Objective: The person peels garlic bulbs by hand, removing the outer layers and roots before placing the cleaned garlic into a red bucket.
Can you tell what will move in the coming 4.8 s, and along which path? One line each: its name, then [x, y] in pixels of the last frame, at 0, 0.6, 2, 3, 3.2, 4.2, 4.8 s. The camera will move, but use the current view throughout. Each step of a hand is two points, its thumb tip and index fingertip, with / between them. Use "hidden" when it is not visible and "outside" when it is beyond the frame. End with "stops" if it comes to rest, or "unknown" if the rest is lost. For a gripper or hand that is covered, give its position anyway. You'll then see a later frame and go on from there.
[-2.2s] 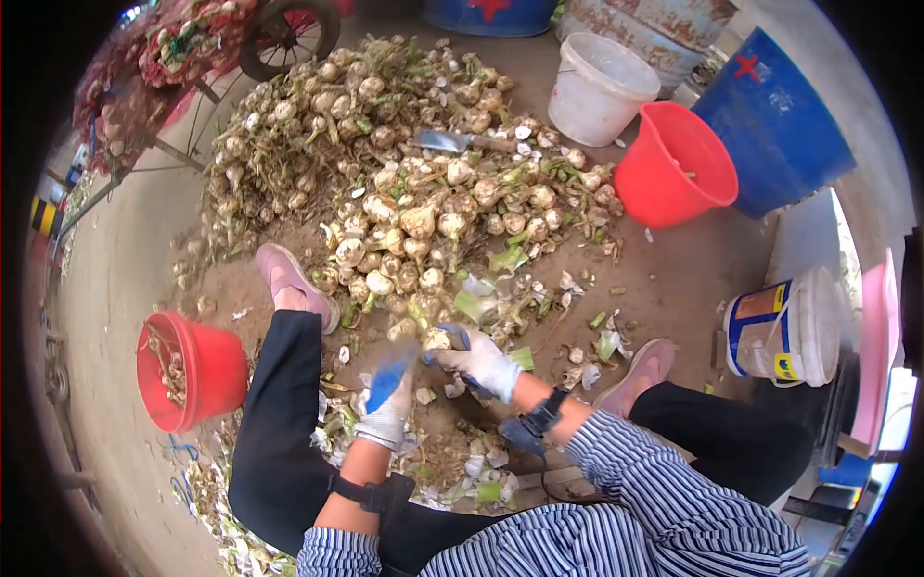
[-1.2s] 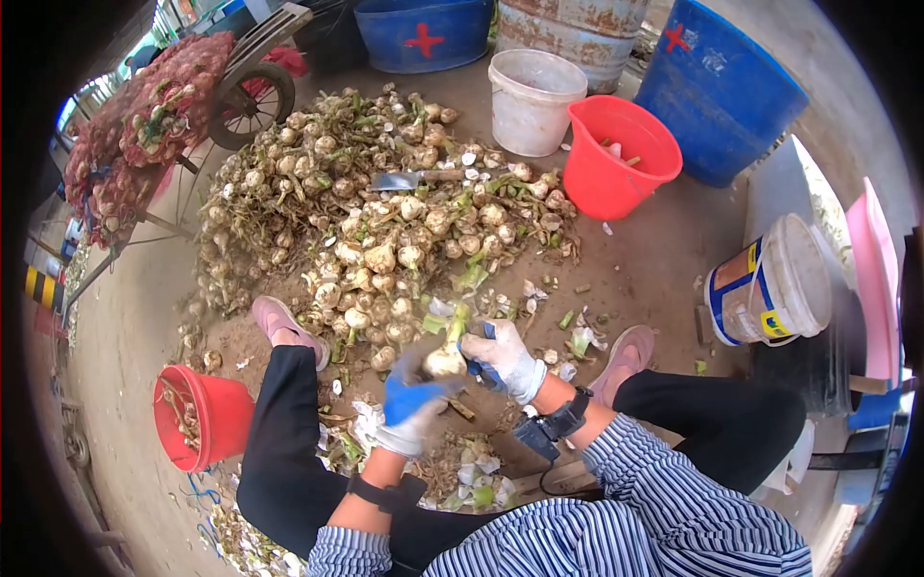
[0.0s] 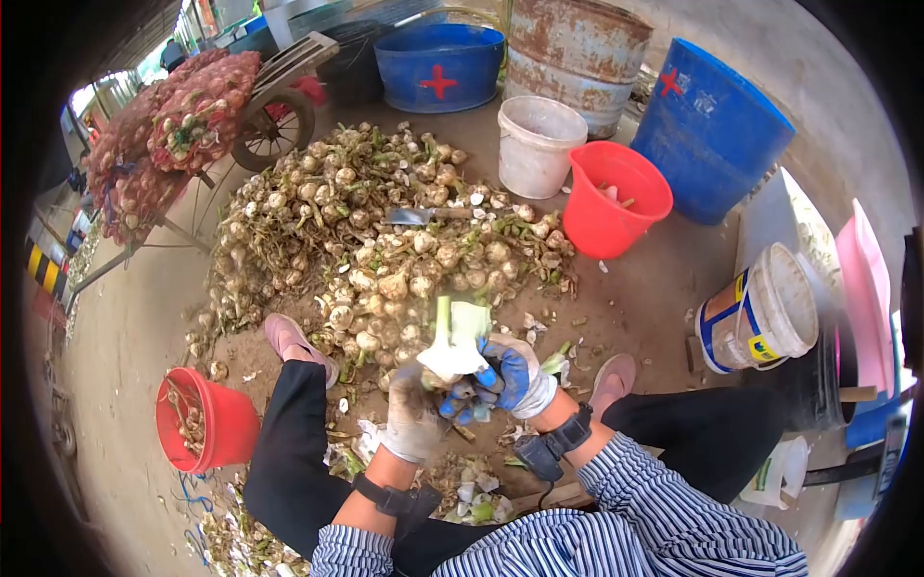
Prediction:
garlic bulb with stalk: [449, 359] [484, 385] hidden hidden hidden hidden hidden
garlic bulb with stalk: hidden hidden hidden [435, 369] [445, 371] [460, 369] [491, 357]
left hand: [410, 356]/[459, 358] [463, 370]/[472, 364] [461, 413]/[461, 402] [445, 380]/[430, 347] [455, 382]/[439, 345] [472, 372]/[451, 344] [472, 438]/[475, 429]
right hand: [479, 350]/[464, 356] [491, 348]/[482, 348] [439, 327]/[446, 320] [462, 355]/[456, 365] [471, 357]/[468, 367] [478, 346]/[472, 341] [514, 325]/[510, 330]

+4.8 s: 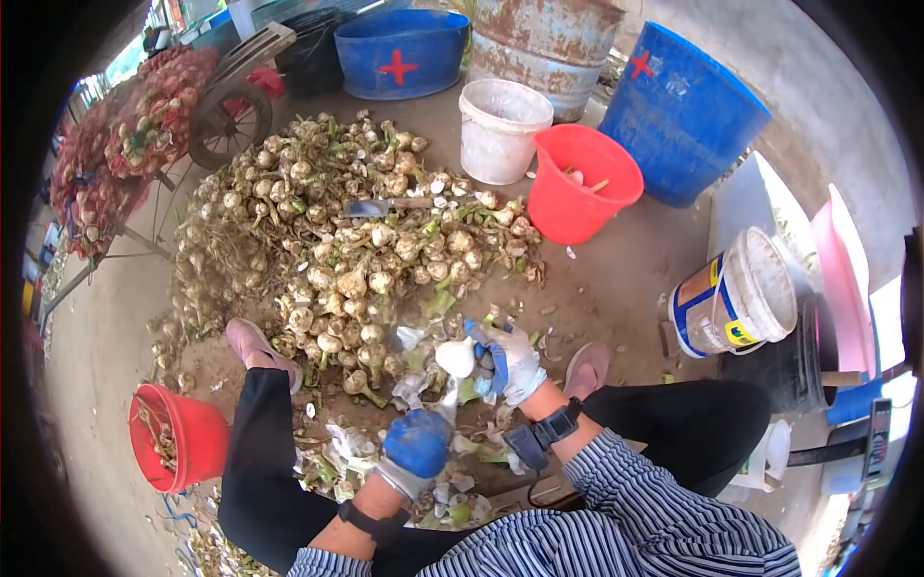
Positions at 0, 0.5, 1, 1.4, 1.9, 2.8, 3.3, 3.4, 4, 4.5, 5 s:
garlic bulb with stalk: [455, 358] [445, 367] [448, 361] [449, 350] [475, 101] hidden hidden hidden hidden hidden hidden
garlic bulb with stalk: hidden hidden hidden hidden hidden [391, 378] [416, 375] [413, 368] [399, 363] [444, 354] [459, 360]
left hand: [440, 444]/[443, 434] [433, 387]/[426, 362] [432, 382]/[418, 361] [478, 426]/[480, 403] [429, 427]/[430, 411] [398, 384]/[379, 353] [405, 373]/[411, 354] [395, 366]/[407, 352] [392, 361]/[407, 351] [440, 416]/[441, 401] [432, 378]/[435, 364]
right hand: [477, 323]/[473, 328] [458, 339]/[441, 343] [465, 326]/[447, 327] [467, 316]/[465, 320] [402, 315]/[404, 305] [415, 370]/[408, 375] [429, 357]/[424, 356] [430, 356]/[425, 352] [442, 340]/[435, 339] [462, 332]/[458, 330] [476, 329]/[462, 332]

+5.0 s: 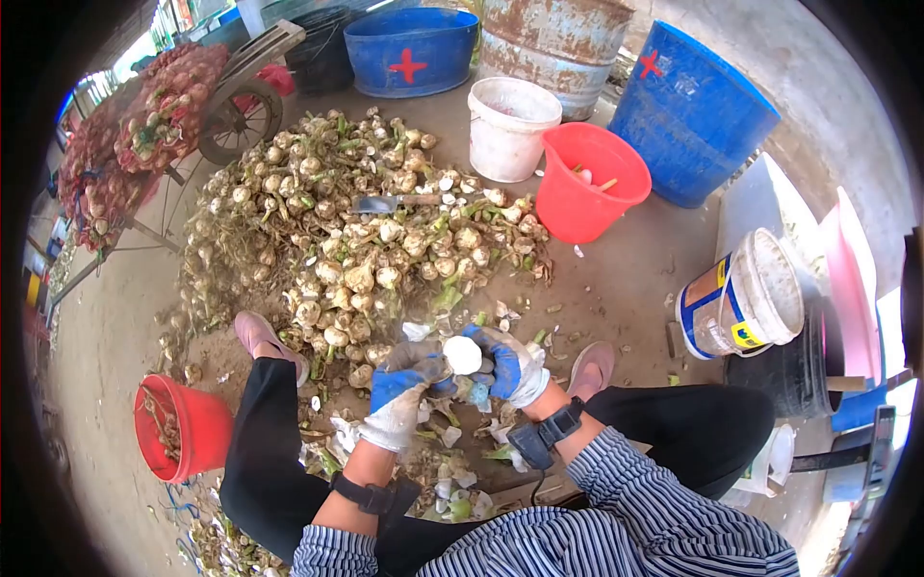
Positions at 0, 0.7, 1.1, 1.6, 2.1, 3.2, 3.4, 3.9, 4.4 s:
garlic bulb with stalk: hidden [393, 364] [394, 369] [405, 371] [424, 370] [400, 358] [433, 357] [448, 349] [448, 351]
left hand: [435, 372]/[438, 358] [428, 408]/[429, 392] [396, 377]/[383, 362] [415, 383]/[399, 350] [434, 388]/[418, 352] [398, 372]/[406, 349] [434, 376]/[418, 353] [444, 423]/[447, 410] [446, 415]/[447, 400]
right hand: [480, 324]/[466, 327] [390, 370]/[399, 357] [407, 366]/[403, 360] [428, 360]/[425, 369] [429, 359]/[433, 366] [449, 334]/[442, 334] [440, 340]/[437, 341] [460, 323]/[458, 321] [460, 312]/[466, 324]

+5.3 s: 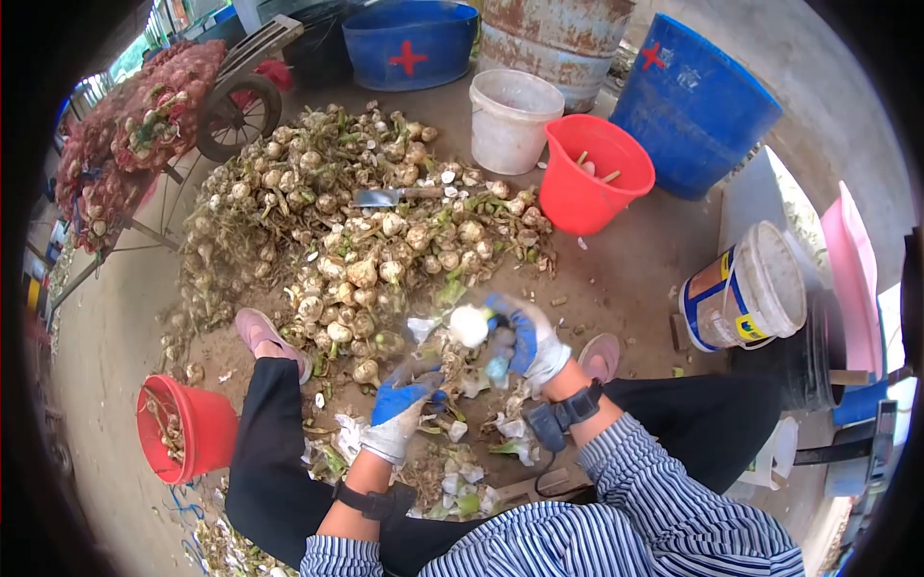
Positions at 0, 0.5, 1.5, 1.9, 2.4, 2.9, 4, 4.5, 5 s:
garlic bulb with stalk: [468, 326] [596, 169] hidden hidden hidden hidden hidden hidden hidden
garlic bulb with stalk: [365, 371] [365, 371] [365, 371] [365, 371] [365, 361] [375, 356] [486, 304] [498, 299] [428, 360]
left hand: [437, 384]/[436, 366] [456, 345]/[447, 309] [422, 510]/[435, 497] [409, 443]/[404, 438] [369, 380]/[377, 367] [386, 358]/[382, 337] [494, 296]/[489, 287] [475, 272]/[532, 288] [394, 354]/[402, 342]
right hand: [504, 293]/[493, 297] [555, 333]/[560, 315] [487, 354]/[476, 345] [495, 405]/[498, 403] [430, 374]/[443, 371] [390, 340]/[385, 348] [514, 288]/[507, 293] [548, 277]/[533, 279] [441, 314]/[431, 315]

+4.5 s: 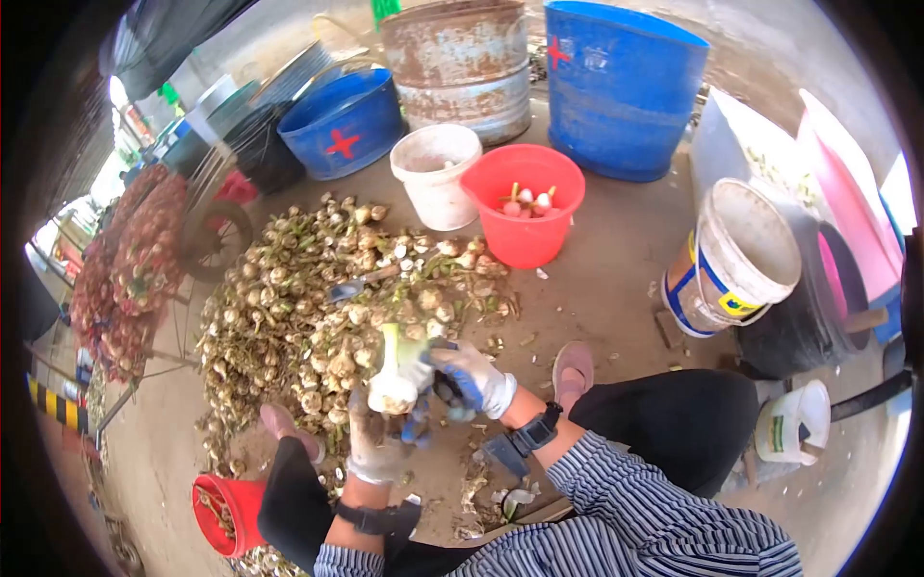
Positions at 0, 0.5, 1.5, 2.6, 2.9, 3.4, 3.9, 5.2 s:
garlic bulb with stalk: [393, 391] [371, 440] [390, 401] hidden hidden hidden hidden hidden
garlic bulb with stalk: hidden hidden hidden hidden hidden [413, 286] [371, 347] [365, 424]
left hand: [350, 384]/[412, 378] [350, 438]/[359, 426] [399, 407]/[397, 391] [452, 401]/[456, 401] [443, 385]/[449, 378] [442, 383]/[449, 379] [370, 368]/[354, 340] [359, 429]/[356, 401]
right hand: [427, 363]/[422, 364] [364, 406]/[361, 407] [407, 376]/[405, 376] [522, 195]/[522, 196] [517, 188]/[519, 189] [420, 293]/[429, 285] [378, 333]/[382, 332] [365, 401]/[367, 404]

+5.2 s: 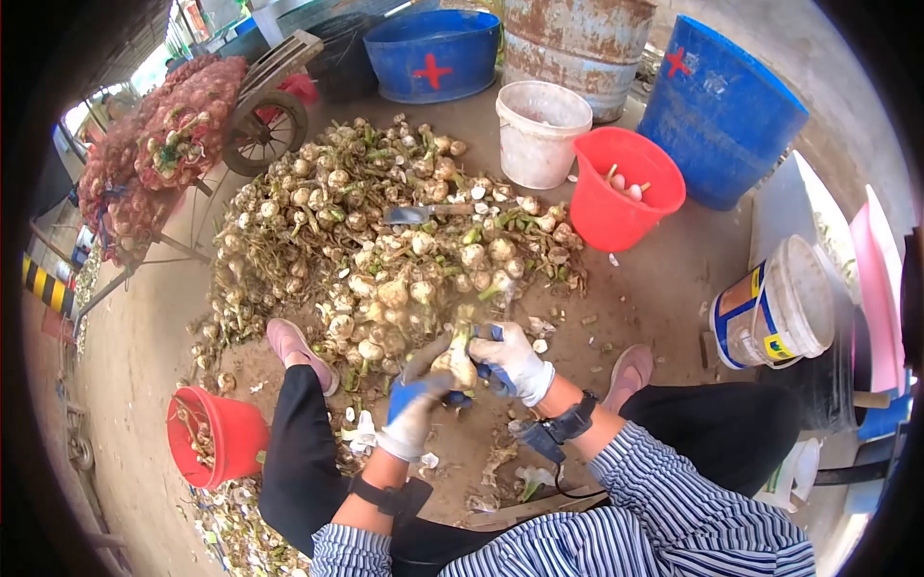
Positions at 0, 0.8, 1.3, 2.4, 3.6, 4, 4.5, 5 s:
garlic bulb with stalk: [455, 369] [443, 370] [436, 366] [503, 337] [672, 160] hidden hidden hidden
garlic bulb with stalk: hidden hidden hidden hidden hidden [423, 326] [423, 376] [440, 379]
left hand: [451, 374]/[444, 339] [461, 387]/[436, 346] [425, 363]/[441, 355] [492, 440]/[487, 424] [471, 421]/[466, 400] [428, 385]/[422, 363] [427, 380]/[428, 356] [453, 393]/[438, 347]
right hand: [463, 341]/[464, 346] [468, 352]/[462, 360] [465, 355]/[460, 351] [538, 307]/[524, 312] [547, 256]/[536, 254] [425, 322]/[429, 323] [475, 338]/[464, 332] [470, 367]/[465, 375]

